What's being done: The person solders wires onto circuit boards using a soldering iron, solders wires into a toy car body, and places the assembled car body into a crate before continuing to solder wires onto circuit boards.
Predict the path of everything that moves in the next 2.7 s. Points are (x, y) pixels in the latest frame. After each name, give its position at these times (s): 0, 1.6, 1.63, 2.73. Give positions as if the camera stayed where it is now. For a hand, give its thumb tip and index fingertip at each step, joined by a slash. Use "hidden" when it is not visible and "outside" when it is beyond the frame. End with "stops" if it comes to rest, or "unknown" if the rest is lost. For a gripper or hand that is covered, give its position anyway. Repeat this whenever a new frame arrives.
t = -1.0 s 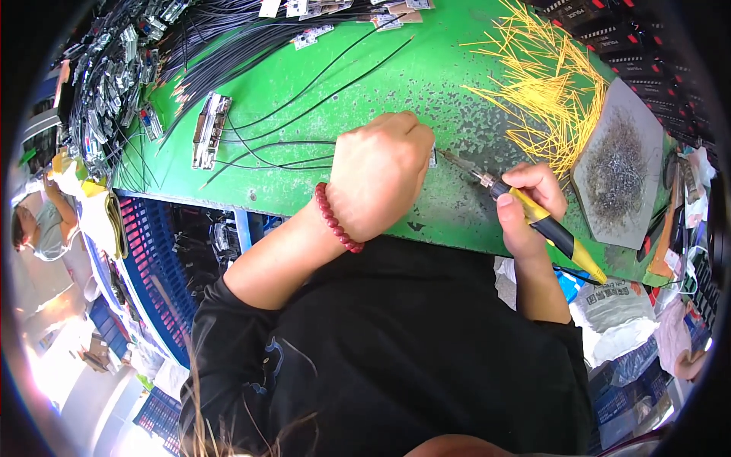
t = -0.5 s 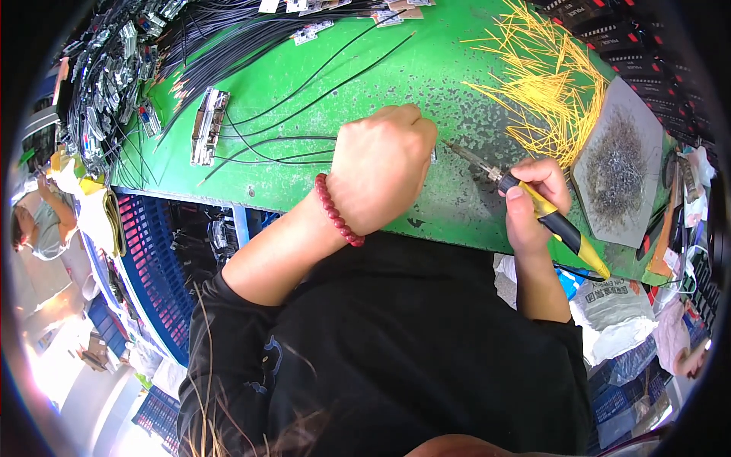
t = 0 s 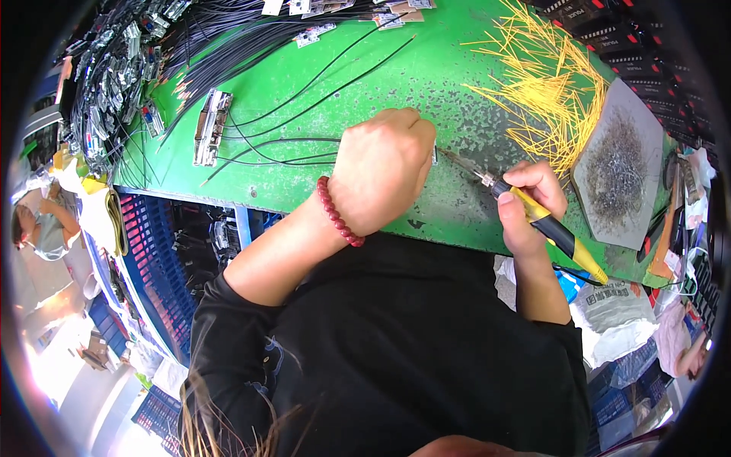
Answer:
yellow and black soldering iron: (531, 209) (530, 207) (530, 206) (513, 208)
left hand: (423, 148)/(418, 147) (415, 149)/(415, 149) (415, 150)/(415, 149) (379, 44)/(364, 35)
right hand: (499, 194)/(509, 182) (497, 192)/(518, 170) (495, 192)/(518, 169) (482, 188)/(487, 166)

